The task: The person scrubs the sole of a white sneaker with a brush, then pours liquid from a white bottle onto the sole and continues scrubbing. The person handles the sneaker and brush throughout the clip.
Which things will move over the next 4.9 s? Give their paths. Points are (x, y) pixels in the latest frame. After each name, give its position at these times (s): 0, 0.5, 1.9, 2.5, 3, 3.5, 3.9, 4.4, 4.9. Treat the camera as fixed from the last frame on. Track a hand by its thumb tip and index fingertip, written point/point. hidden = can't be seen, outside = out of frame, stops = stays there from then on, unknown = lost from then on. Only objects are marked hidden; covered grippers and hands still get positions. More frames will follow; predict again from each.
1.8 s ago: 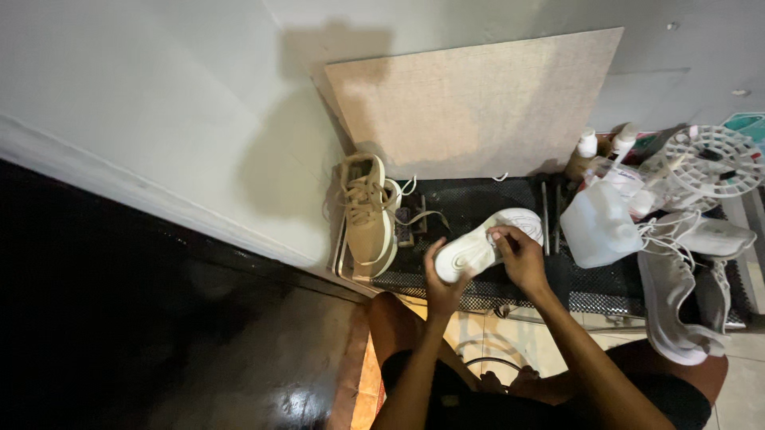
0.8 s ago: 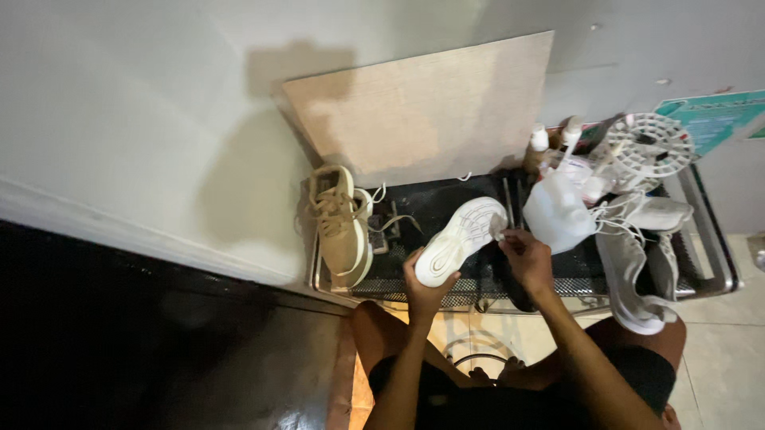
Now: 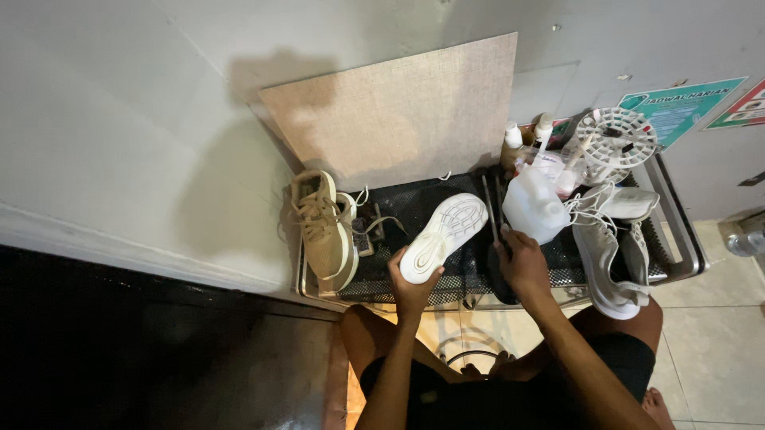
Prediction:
white square cotton pad: hidden hidden hidden hidden hidden hidden (531, 136) (472, 228) (466, 248)
right hand: (498, 243)/(499, 232) (500, 251)/(507, 244) (550, 170)/(546, 172) (553, 170)/(540, 162) (560, 161)/(557, 163) (558, 159)/(555, 156) (533, 136)/(539, 133) (472, 232)/(472, 224) (466, 244)/(460, 237)

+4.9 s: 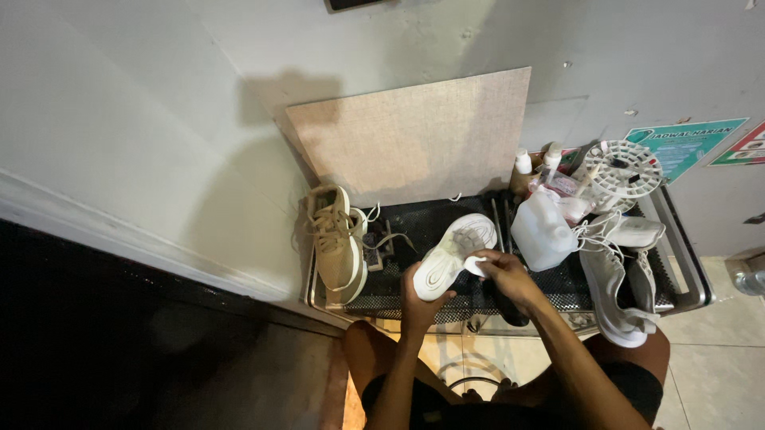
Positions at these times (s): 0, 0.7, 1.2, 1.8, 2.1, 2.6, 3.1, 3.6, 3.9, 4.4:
white square cotton pad: (476, 265) (476, 264) (472, 260) (470, 261) (473, 262) (460, 254) (459, 264) (461, 253) (456, 262) (461, 252)
right hand: (476, 261)/(470, 254) (483, 257)/(472, 255) (471, 263)/(471, 253) (480, 256)/(473, 251) (471, 263)/(474, 247) (460, 259)/(462, 248) (463, 270)/(454, 262) (460, 261)/(457, 253) (455, 270)/(451, 260) (458, 269)/(452, 262)

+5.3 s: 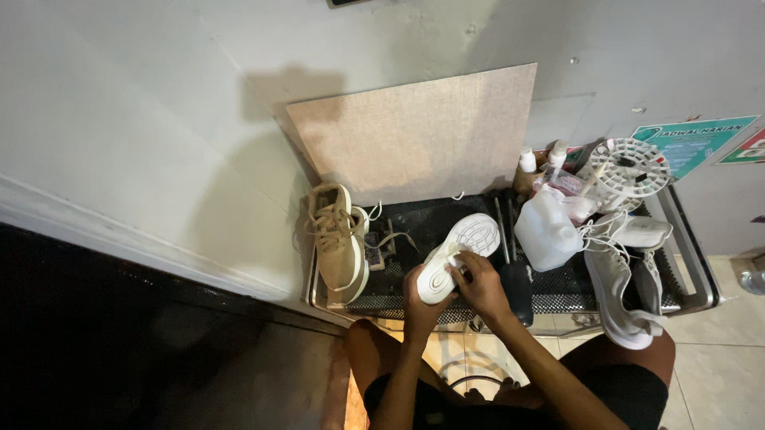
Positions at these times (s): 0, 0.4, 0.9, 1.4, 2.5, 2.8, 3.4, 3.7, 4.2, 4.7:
white plastic jug: (547, 231) (547, 231) (547, 231) (547, 231) (552, 228) (550, 228) (549, 227) (555, 220) (512, 221) (508, 218)
right hand: (450, 267)/(453, 257) (456, 264)/(452, 253) (464, 261)/(458, 252) (467, 260)/(461, 253) (562, 250)/(569, 231) (557, 248)/(571, 230) (540, 246)/(574, 229) (544, 239)/(602, 218) (547, 220)/(531, 228) (544, 224)/(525, 228)

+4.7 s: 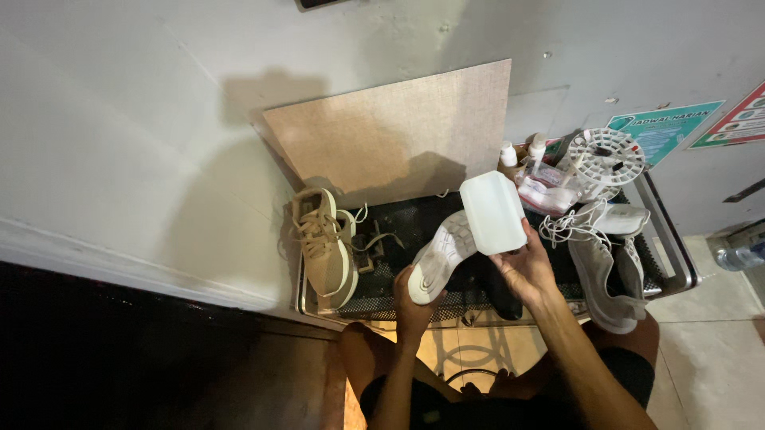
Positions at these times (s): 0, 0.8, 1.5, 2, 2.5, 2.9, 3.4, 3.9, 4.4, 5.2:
white plastic jug: (493, 213) (485, 218) (505, 209) (492, 213) (489, 215) (483, 222) (499, 214) (498, 218) (525, 209) (537, 230)
right hand: (527, 218)/(509, 223) (520, 217)/(507, 220) (501, 232)/(554, 197) (527, 213)/(511, 218) (488, 242)/(527, 210) (515, 220)/(503, 228) (512, 222)/(567, 201) (517, 219)/(553, 214) (531, 219)/(596, 199) (545, 247)/(559, 233)

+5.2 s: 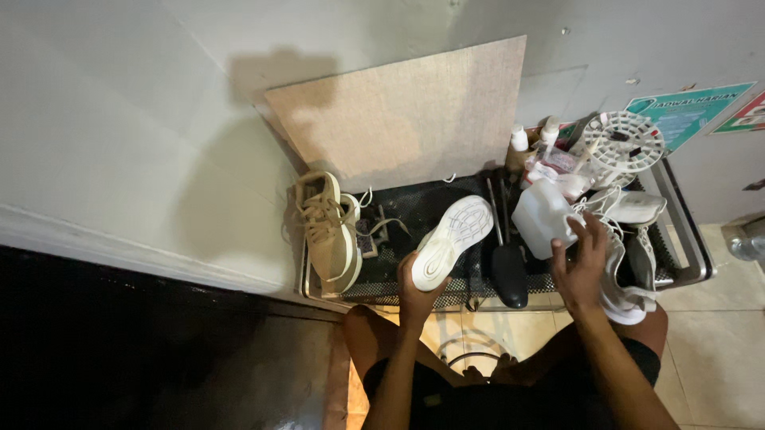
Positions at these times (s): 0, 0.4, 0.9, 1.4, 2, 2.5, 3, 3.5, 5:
white square cotton pad: (576, 222) (576, 216) (460, 243) (444, 250) (448, 241) (449, 236) (447, 244) (445, 237) (438, 243)
right hand: (555, 237)/(570, 222) (575, 217)/(578, 213) (458, 242)/(460, 239) (446, 256)/(442, 249) (449, 256)/(445, 250) (451, 248)/(445, 240) (448, 252)/(443, 245) (452, 247)/(444, 243) (449, 252)/(437, 246)

